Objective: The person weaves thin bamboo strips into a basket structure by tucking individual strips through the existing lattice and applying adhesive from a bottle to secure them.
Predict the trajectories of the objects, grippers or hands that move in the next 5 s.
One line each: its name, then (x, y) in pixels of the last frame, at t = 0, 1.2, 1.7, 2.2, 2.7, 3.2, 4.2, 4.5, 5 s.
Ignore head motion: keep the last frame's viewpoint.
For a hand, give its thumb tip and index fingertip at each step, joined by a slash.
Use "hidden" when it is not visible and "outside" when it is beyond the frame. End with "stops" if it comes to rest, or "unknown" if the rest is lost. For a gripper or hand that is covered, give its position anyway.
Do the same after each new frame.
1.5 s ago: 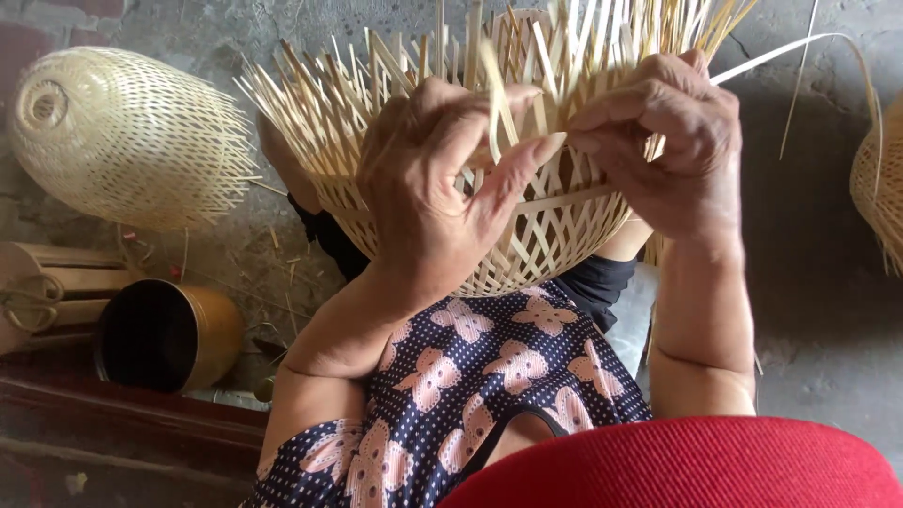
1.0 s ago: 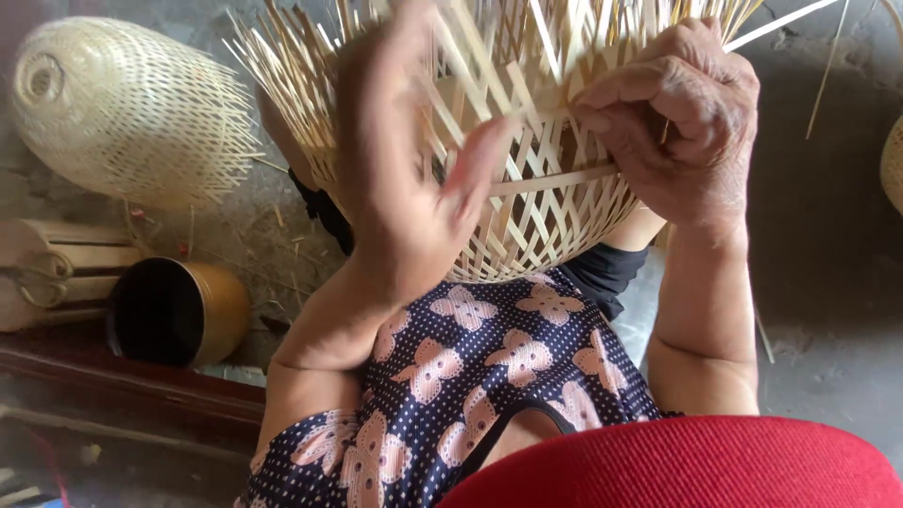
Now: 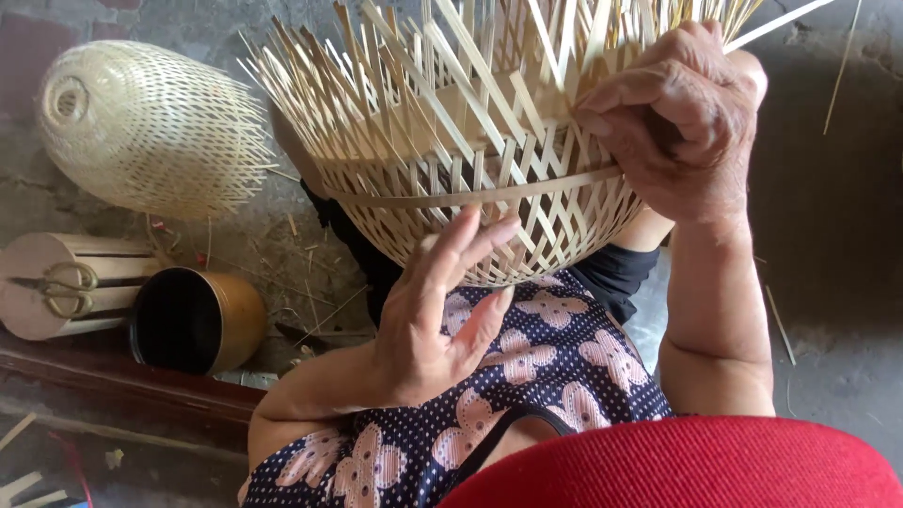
long thin bamboo strip: (755, 34) (762, 34) (736, 54) (728, 53) (732, 47) (740, 44) (755, 40) (765, 40) (785, 34)
left hand: (510, 285)/(458, 219) (537, 312)/(567, 266) (419, 132)/(402, 126) (439, 116)/(415, 118) (484, 120)/(453, 111) (513, 111)/(411, 27) (547, 85)/(518, 56) (553, 106)/(526, 68) (559, 127)/(552, 94)
right hand: (583, 109)/(603, 108) (606, 99)/(613, 104) (600, 99)/(612, 112) (603, 100)/(619, 101) (597, 103)/(606, 107) (576, 102)/(600, 103) (568, 122)/(591, 119) stops

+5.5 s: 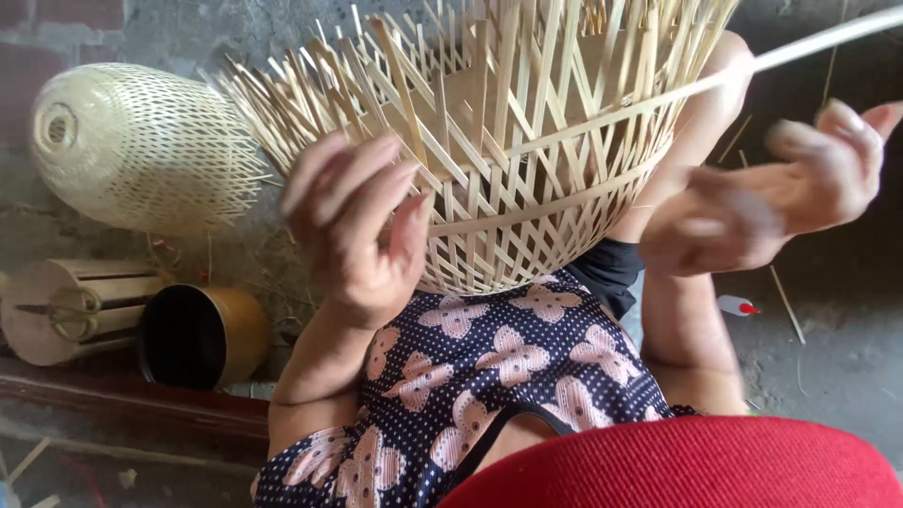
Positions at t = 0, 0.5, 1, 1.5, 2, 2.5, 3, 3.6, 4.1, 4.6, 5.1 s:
long thin bamboo strip: (734, 73) (734, 73) (734, 73) (694, 82) (612, 59) (623, 133) (650, 161) (657, 139) (676, 133) (690, 146) (703, 48)
left hand: (428, 192)/(402, 161) (271, 204)/(265, 153) (270, 135)/(249, 102) (453, 145)/(432, 117) (460, 150)/(430, 132) (458, 151)/(430, 134) (444, 116)/(433, 75) (480, 138)/(465, 131) (510, 139)/(485, 113) (522, 141)/(503, 121) (531, 143)/(471, 55)
right hand: (654, 167)/(683, 147) (684, 103)/(674, 62) (684, 100)/(682, 38) (638, 91)/(689, 17) (495, 148)/(510, 108) (486, 159)/(511, 129) (488, 176)/(491, 137) (528, 163)/(538, 126) (586, 118)/(559, 113) (585, 115)/(594, 90) (554, 154)/(575, 126)

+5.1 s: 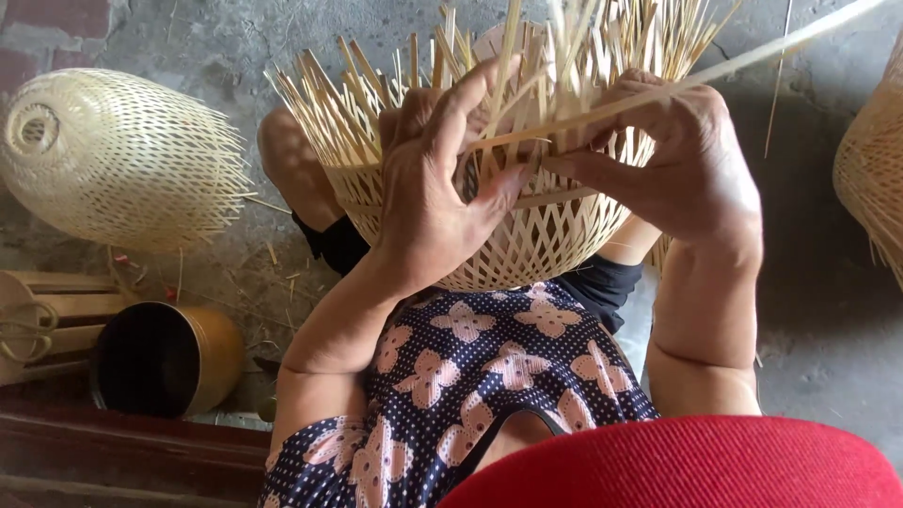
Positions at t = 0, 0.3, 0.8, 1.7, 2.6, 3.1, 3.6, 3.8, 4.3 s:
long thin bamboo strip: (698, 78) (708, 127) (723, 151) (726, 123) (728, 118) (727, 139) (729, 140) (726, 120) (725, 151)
left hand: (534, 160)/(492, 77) (532, 161)/(512, 142) (527, 138)/(527, 125) (528, 134)/(527, 127) (547, 147)/(537, 123) (547, 153)/(545, 118) (551, 158)/(536, 132) (548, 161)/(520, 129) (537, 158)/(523, 137)
right hand: (557, 170)/(575, 146) (545, 164)/(556, 142) (566, 158)/(596, 141) (582, 160)/(610, 149) (581, 120)/(585, 107) (568, 110)/(568, 96) (568, 128)/(576, 101) (567, 128)/(580, 119) (538, 129)/(546, 100)

